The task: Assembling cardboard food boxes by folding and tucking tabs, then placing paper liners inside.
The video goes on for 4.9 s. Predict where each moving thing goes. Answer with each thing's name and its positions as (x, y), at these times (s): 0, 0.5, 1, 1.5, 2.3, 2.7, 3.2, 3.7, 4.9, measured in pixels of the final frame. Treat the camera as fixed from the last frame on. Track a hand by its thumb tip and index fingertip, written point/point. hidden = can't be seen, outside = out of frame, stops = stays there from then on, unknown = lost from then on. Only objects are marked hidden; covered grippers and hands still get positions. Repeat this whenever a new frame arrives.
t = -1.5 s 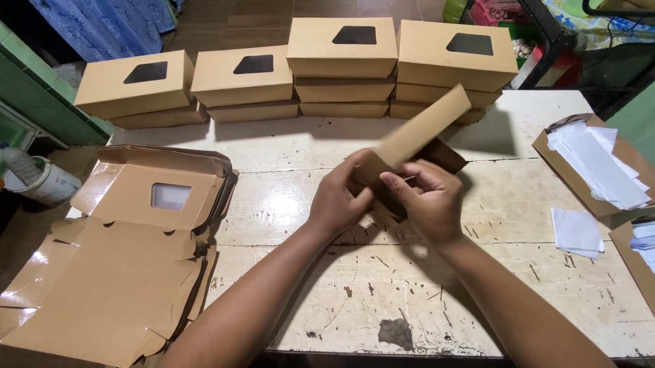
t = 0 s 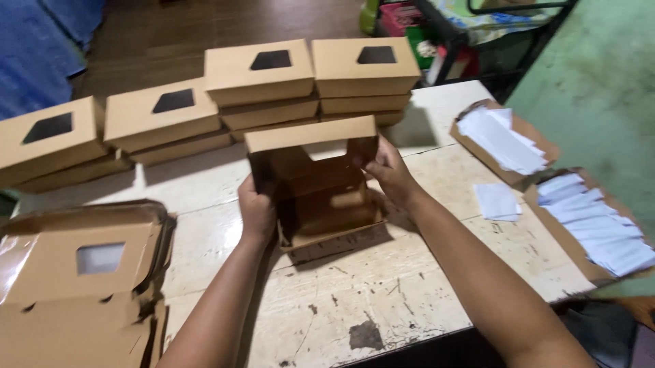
brown cardboard box with window lid: (317, 189) (324, 197) (312, 209) (313, 206) (339, 195) (330, 195) (306, 197) (301, 196) (326, 182)
white rectangular paper liner: (498, 140) (498, 140) (493, 129) (507, 114) (316, 240) (326, 235) (320, 235) (318, 235) (310, 238)
small folded white paper: hidden hidden hidden hidden hidden hidden hidden (571, 209) (314, 223)
left hand: (273, 188)/(277, 182) (281, 198)/(273, 202) (281, 200)/(278, 206) (282, 198)/(281, 198) (287, 197)/(291, 196) (281, 203)/(287, 196) (278, 195)/(268, 200) (278, 189)/(262, 202) (279, 184)/(282, 172)
right hand: (354, 160)/(348, 134) (518, 91)/(512, 84) (501, 141)/(524, 124) (528, 116)/(527, 122) (327, 271)/(340, 253) (346, 249)/(347, 230) (605, 210)/(577, 196) (569, 229)/(563, 216) (327, 237)/(334, 230)

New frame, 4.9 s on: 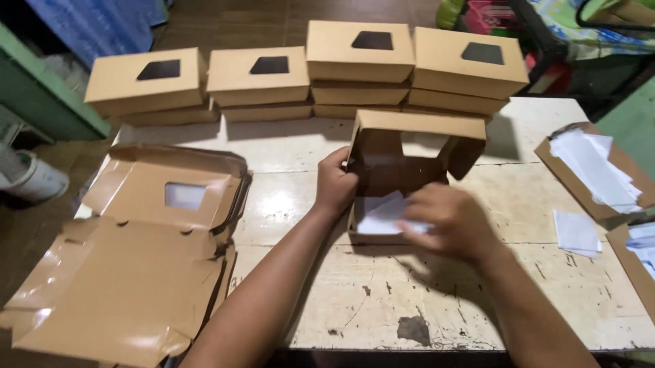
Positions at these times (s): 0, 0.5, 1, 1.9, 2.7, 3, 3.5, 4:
brown cardboard box with window lid: (407, 176) (410, 179) (421, 173) (440, 177) (449, 186) (449, 183) (436, 183) (421, 178)
white rectangular paper liner: (375, 225) (420, 199) hidden hidden hidden hidden hidden hidden
small folded white paper: (389, 212) (388, 196) hidden hidden hidden hidden hidden hidden
left hand: (359, 166)/(367, 155) (368, 159)/(369, 148) (381, 195)/(384, 135) (395, 192)/(392, 143) (387, 202)/(399, 146) (387, 201)/(399, 146) (397, 186)/(388, 142) (379, 179)/(389, 148)
right hand: (399, 228)/(407, 224) (457, 220)/(466, 174) (456, 214)/(458, 160) (447, 218)/(442, 164) (413, 225)/(415, 170) (411, 215)/(414, 171) (459, 174)/(483, 143) (442, 174)/(460, 154)

